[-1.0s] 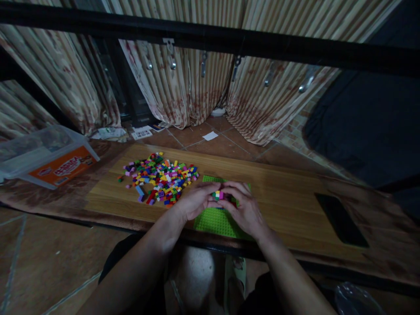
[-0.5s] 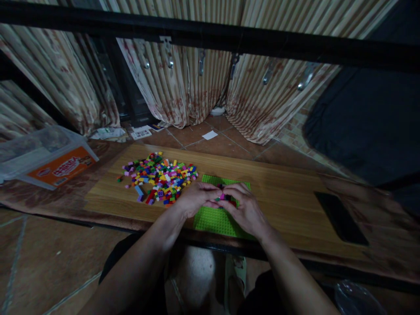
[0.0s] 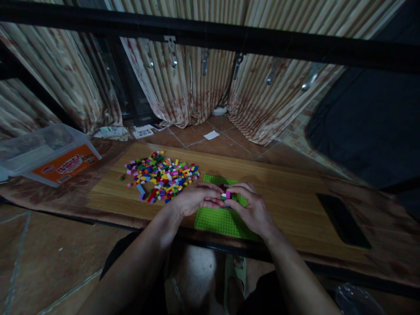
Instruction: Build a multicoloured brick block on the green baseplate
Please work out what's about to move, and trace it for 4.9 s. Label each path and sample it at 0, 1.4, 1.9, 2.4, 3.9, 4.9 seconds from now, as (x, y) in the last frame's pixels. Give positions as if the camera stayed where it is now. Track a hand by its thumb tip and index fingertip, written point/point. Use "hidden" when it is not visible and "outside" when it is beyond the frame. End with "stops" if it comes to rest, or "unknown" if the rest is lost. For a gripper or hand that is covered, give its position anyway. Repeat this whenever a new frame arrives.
magenta brick: (228, 195) (251, 179) (242, 186) (222, 186) (220, 185) hidden
small green brick: (224, 195) (208, 186) hidden hidden hidden (219, 192)
left hand: (222, 196)/(224, 194) (212, 184)/(214, 184) (214, 187)/(217, 186) (217, 187)/(220, 184) (219, 190)/(222, 187) (213, 172)/(226, 182)
right hand: (227, 201)/(226, 194) (251, 182)/(248, 177) (242, 186)/(238, 185) (226, 188)/(225, 187) (223, 185)/(225, 184) (220, 196)/(214, 187)

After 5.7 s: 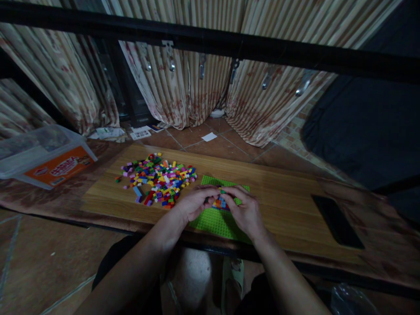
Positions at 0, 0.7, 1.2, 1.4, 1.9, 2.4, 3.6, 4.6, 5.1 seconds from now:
left hand: (222, 193)/(218, 195) (213, 188)/(206, 191) stops
right hand: (223, 196)/(218, 192) (230, 192)/(223, 189) (228, 192)/(222, 191) (227, 192)/(224, 192) (228, 187)/(226, 183) (224, 188)/(222, 187) (220, 187)/(216, 186) stops

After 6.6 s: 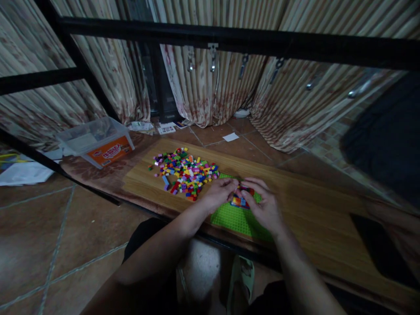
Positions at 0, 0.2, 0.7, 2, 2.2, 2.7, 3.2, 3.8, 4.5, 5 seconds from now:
small white brick: (236, 191) (239, 190) (245, 187) (258, 187) (258, 187) (254, 187) hidden hidden hidden hidden
left hand: (241, 182)/(242, 188) (248, 186)/(247, 189) (235, 180)/(238, 185) (240, 190)/(242, 191) (240, 190)/(242, 192) (240, 188)/(242, 190) (239, 193)/(239, 195) (224, 180)/(226, 176) (233, 178)/(234, 180) (235, 182)/(237, 181)
right hand: (245, 193)/(241, 185) (242, 193)/(239, 187) (247, 191)/(243, 188) (261, 188)/(255, 186) (259, 188)/(255, 186) (255, 190)/(251, 187) (253, 191)/(250, 187) (258, 189)/(254, 186) stops

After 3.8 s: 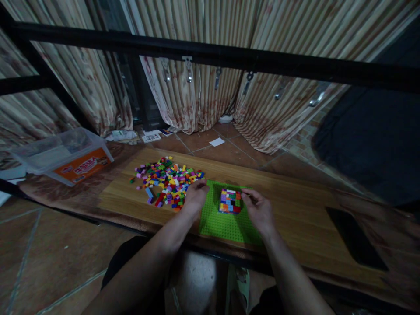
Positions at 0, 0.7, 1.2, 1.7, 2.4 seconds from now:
left hand: (210, 188)/(211, 184) (218, 185)/(219, 187) (220, 189)/(223, 188) (222, 195)/(226, 193) (223, 194)/(227, 186)

